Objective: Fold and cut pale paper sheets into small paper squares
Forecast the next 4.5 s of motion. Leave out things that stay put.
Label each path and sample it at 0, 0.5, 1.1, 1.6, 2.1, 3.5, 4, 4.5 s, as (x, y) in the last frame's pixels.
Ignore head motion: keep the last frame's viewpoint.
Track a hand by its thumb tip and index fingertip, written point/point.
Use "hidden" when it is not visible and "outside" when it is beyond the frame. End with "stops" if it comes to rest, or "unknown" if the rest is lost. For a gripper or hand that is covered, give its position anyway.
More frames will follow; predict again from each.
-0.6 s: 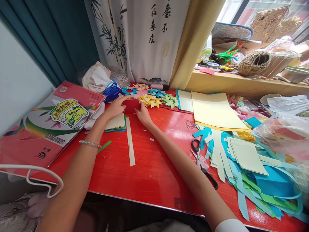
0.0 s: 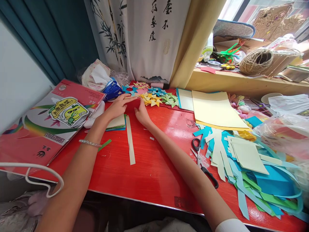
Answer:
red paper squares: (132, 106) (119, 97) (117, 99) (119, 104) (120, 105) (127, 92) (216, 56) (214, 68)
left hand: (125, 106)/(137, 98) (113, 94)/(115, 89) (114, 95)/(115, 94) (118, 96)/(115, 98) (119, 100)/(121, 97) (123, 88)/(121, 90) (174, 145)/(179, 142) (176, 150)/(179, 147)
right hand: (136, 108)/(139, 94) (134, 108)/(137, 95) (130, 114)/(128, 102) (128, 116)/(126, 104) (127, 115)/(125, 110) (129, 97)/(130, 94) (221, 57)/(215, 60) (216, 68)/(224, 67)

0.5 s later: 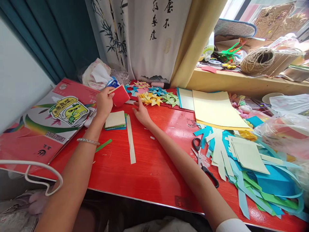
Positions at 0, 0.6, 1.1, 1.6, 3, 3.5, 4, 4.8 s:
red paper squares: (120, 96) (117, 99) (120, 104) (121, 105) (128, 90) (218, 54) (215, 67) (214, 68)
long pale paper strip: (131, 140) (131, 140) (131, 140) (131, 140) (131, 140) (131, 140) (131, 140) (144, 142)
left hand: (113, 94)/(115, 88) (114, 94)/(116, 93) (118, 95)/(116, 97) (119, 100)/(121, 96) (123, 87)/(122, 89) (174, 144)/(179, 141) (176, 149)/(179, 146) (114, 124)/(117, 113)
right hand: (134, 108)/(138, 94) (130, 113)/(129, 101) (128, 115)/(127, 103) (128, 115)/(125, 110) (130, 96)/(131, 93) (222, 56)/(216, 59) (217, 67)/(225, 67) (134, 189)/(136, 152)

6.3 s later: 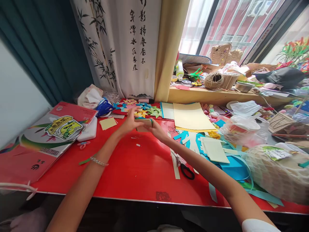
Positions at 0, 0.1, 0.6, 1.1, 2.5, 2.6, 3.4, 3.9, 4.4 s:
pale green paper squares: (143, 126) (147, 127) (150, 127) (149, 127) (149, 129) stops
blue paper squares: (143, 119) (147, 119) (152, 119) (150, 119) stops
left hand: (141, 124)/(141, 113) (142, 124)/(141, 111) (146, 131)/(149, 117) (146, 130)/(144, 116) (144, 129)/(145, 125) (144, 129)/(145, 128) (142, 132)/(148, 130) stops
right hand: (143, 126)/(143, 123) (147, 126)/(147, 123) (150, 129)/(154, 118) (151, 130)/(153, 119) (151, 130)/(151, 125) stops

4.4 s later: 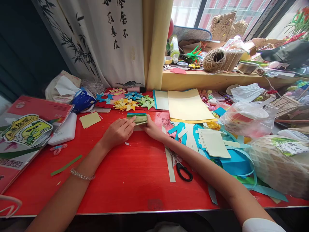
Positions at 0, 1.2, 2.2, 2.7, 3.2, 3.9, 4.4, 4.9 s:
pale green paper squares: (140, 125) (138, 125) (138, 125) (139, 125) (137, 125) (127, 119) (110, 119) (110, 121)
blue paper squares: (138, 114) (137, 114) (137, 114) (137, 113) (137, 113) (144, 110) stops
left hand: (132, 128)/(136, 125) (129, 129)/(132, 125) (129, 128)/(133, 125) (131, 127)/(135, 124) (135, 126)/(134, 123) (125, 121)/(123, 116) (110, 120)/(106, 113) (109, 116)/(104, 105)
right hand: (140, 125)/(140, 119) (141, 126)/(140, 119) (140, 125)/(140, 118) (140, 125)/(141, 119) (140, 125)/(140, 119) (144, 119)/(141, 116) stops

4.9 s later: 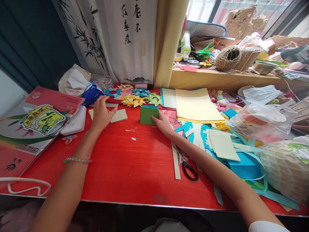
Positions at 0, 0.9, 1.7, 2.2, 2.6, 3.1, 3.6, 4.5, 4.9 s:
left hand: (118, 111)/(113, 100) (119, 112)/(120, 111) (117, 110)/(119, 114) (134, 113)/(134, 107) (139, 116)/(138, 111) (139, 116)/(137, 114) stops

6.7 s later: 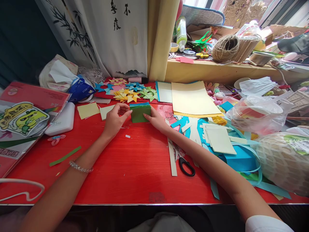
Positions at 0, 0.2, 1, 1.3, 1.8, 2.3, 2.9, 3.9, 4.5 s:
bright green paper squares: (141, 114) (141, 114) (140, 114) (141, 115) (142, 117) (142, 118) (142, 119) (131, 109) (131, 109)
blue paper squares: (140, 104) (140, 104) (140, 104) (140, 106) (140, 107) (140, 107) (139, 108) (153, 103) (153, 103)
left hand: (132, 112)/(129, 109) (132, 112)/(129, 109) (131, 112)/(129, 111) (134, 115)/(132, 115) (135, 117)/(137, 114) (135, 117)/(137, 116) (136, 119)/(138, 118) (128, 109)/(122, 107) (126, 104)/(123, 102)
right hand: (143, 114)/(141, 108) (143, 114)/(141, 108) (143, 114)/(141, 109) (143, 114)/(141, 108) (143, 112)/(142, 107) (148, 105)/(145, 108) (145, 111)/(143, 107) (157, 103)/(157, 100) (157, 103)/(157, 100)

